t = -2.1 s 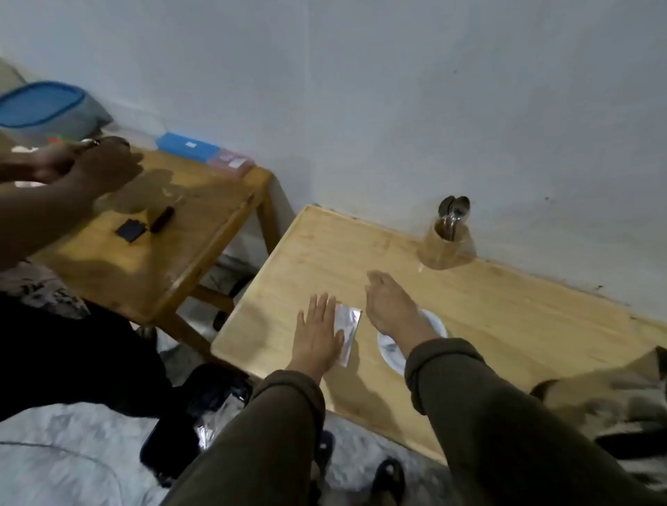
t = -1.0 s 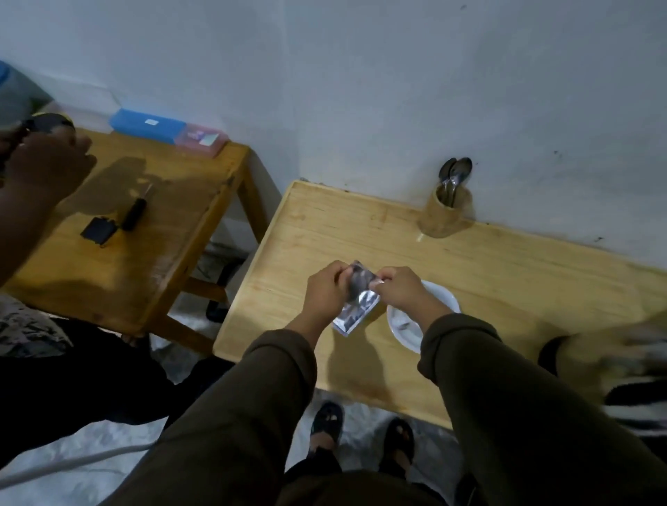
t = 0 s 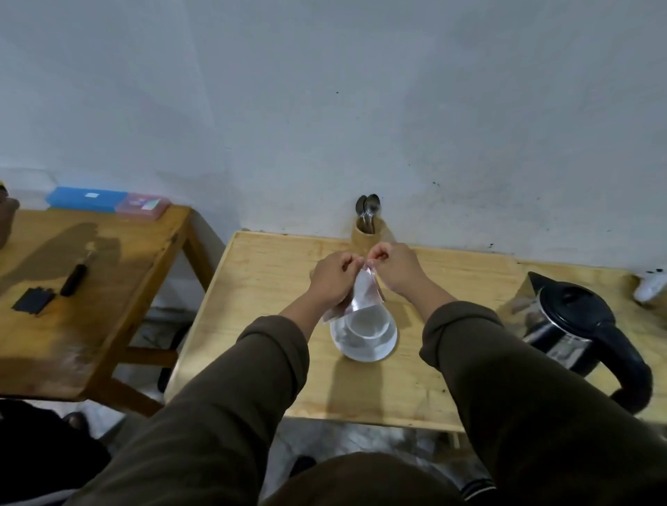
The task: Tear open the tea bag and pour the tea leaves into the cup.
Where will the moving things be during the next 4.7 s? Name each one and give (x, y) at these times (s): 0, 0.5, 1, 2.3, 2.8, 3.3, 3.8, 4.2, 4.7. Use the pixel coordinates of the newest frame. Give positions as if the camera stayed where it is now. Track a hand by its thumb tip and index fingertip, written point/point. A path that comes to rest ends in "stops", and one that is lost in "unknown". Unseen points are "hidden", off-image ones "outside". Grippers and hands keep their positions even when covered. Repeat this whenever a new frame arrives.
silver foil tea sachet: (357, 292) (349, 283) (343, 283) (365, 297) (367, 300) (368, 299) (366, 303) (353, 311) (309, 321)
left hand: (360, 259)/(365, 270) (346, 254)/(360, 263) (331, 256)/(336, 262) (341, 257)/(347, 283) (352, 264)/(359, 286) (361, 266)/(365, 283) (354, 270)/(357, 296) (340, 313)/(335, 311) (295, 323)/(295, 322)
right hand: (370, 261)/(366, 262) (371, 268)/(367, 273) (376, 276)/(376, 280) (378, 311)/(398, 318) (378, 312)/(392, 315) (373, 314)/(389, 316) (381, 313)/(398, 317) (376, 310)/(367, 306) (365, 324)/(359, 306)

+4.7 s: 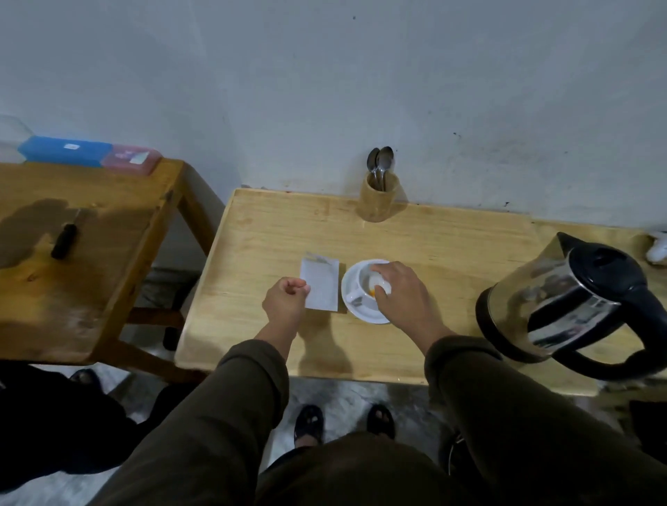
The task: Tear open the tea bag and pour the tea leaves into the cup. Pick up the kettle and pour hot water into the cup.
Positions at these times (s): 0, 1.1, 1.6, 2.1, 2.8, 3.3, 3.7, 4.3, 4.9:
silver foil tea sachet: (320, 284) (318, 302) stops
steel electric kettle with black handle: (564, 305) (564, 305) (557, 307) (547, 297) (483, 297) (480, 299) (478, 300) (487, 301) (487, 300)
left hand: (306, 286)/(306, 285) (390, 310)/(357, 290) (393, 312)/(357, 292) (388, 313)/(355, 291) (380, 320)/(354, 291) (370, 333)/(349, 293) stops
right hand: (380, 287)/(373, 268) (541, 309)/(540, 281) (629, 336)/(659, 313) (631, 313)/(627, 298) (542, 273)/(535, 256) (526, 268)/(525, 261) (521, 265)/(516, 254) (524, 260)/(517, 247) (522, 258)/(517, 245)

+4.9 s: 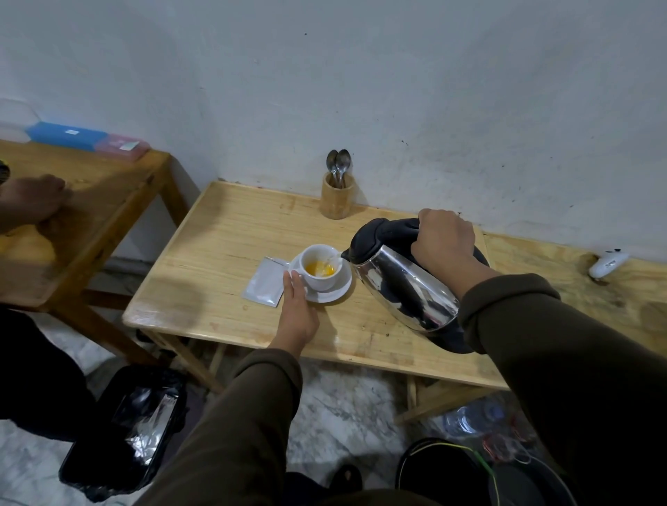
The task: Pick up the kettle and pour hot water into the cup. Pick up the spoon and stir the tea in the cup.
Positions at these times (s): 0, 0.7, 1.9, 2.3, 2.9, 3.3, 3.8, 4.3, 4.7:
steel electric kettle with black handle: (404, 278) (409, 278) (407, 274) (457, 270) (486, 289) (484, 292) (454, 269) stops
left hand: (305, 309)/(290, 271) (304, 309)/(289, 272) (309, 308)/(292, 274) (322, 316)/(308, 288) (329, 318)/(309, 295) (327, 318)/(311, 297) (322, 310)/(316, 300) (306, 276)/(297, 280) (303, 264)/(303, 280)
right hand: (426, 233)/(425, 224) (423, 231)/(423, 223) (446, 244)/(446, 233) (509, 267)/(512, 256) (525, 310)/(532, 299) (515, 318)/(525, 306) (491, 296)/(542, 278) (369, 238)/(376, 234) (347, 185)/(351, 190)

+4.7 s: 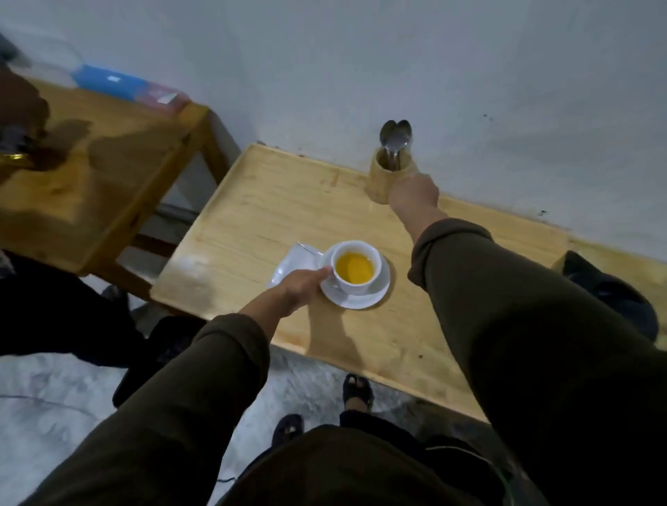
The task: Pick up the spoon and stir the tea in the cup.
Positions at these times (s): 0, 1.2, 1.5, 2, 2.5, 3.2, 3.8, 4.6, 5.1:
metal spoon: (399, 149) (395, 148) (400, 145) (396, 115) (366, 216) (373, 261) (355, 261) (367, 255) (367, 256)
right hand: (400, 176)/(404, 179) (393, 153)/(397, 154) (402, 156)/(408, 153) (401, 120)/(397, 124) (370, 211)/(362, 208) (378, 255)/(374, 260) (354, 250)/(354, 257) (369, 245)/(364, 252) (368, 245)/(365, 252)

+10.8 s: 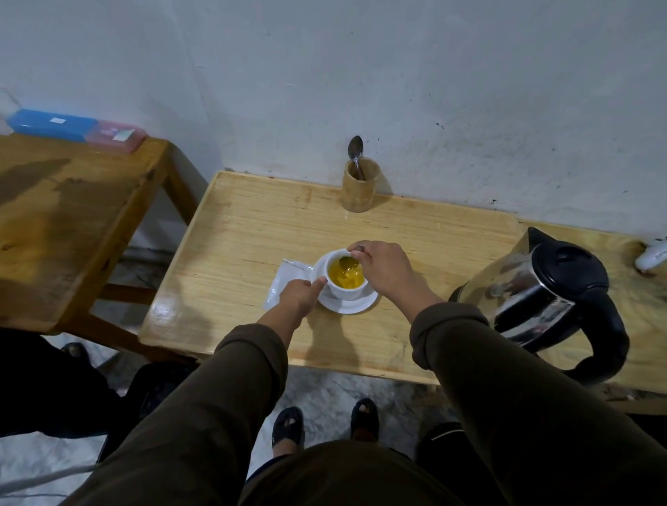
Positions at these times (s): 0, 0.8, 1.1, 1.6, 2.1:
metal spoon: (354, 256) (357, 299) (367, 316) (410, 306) (397, 300)
right hand: (356, 249)/(350, 253) (361, 306)/(357, 309) (369, 333)/(377, 325) (405, 323)/(409, 320) (398, 315)/(398, 315)

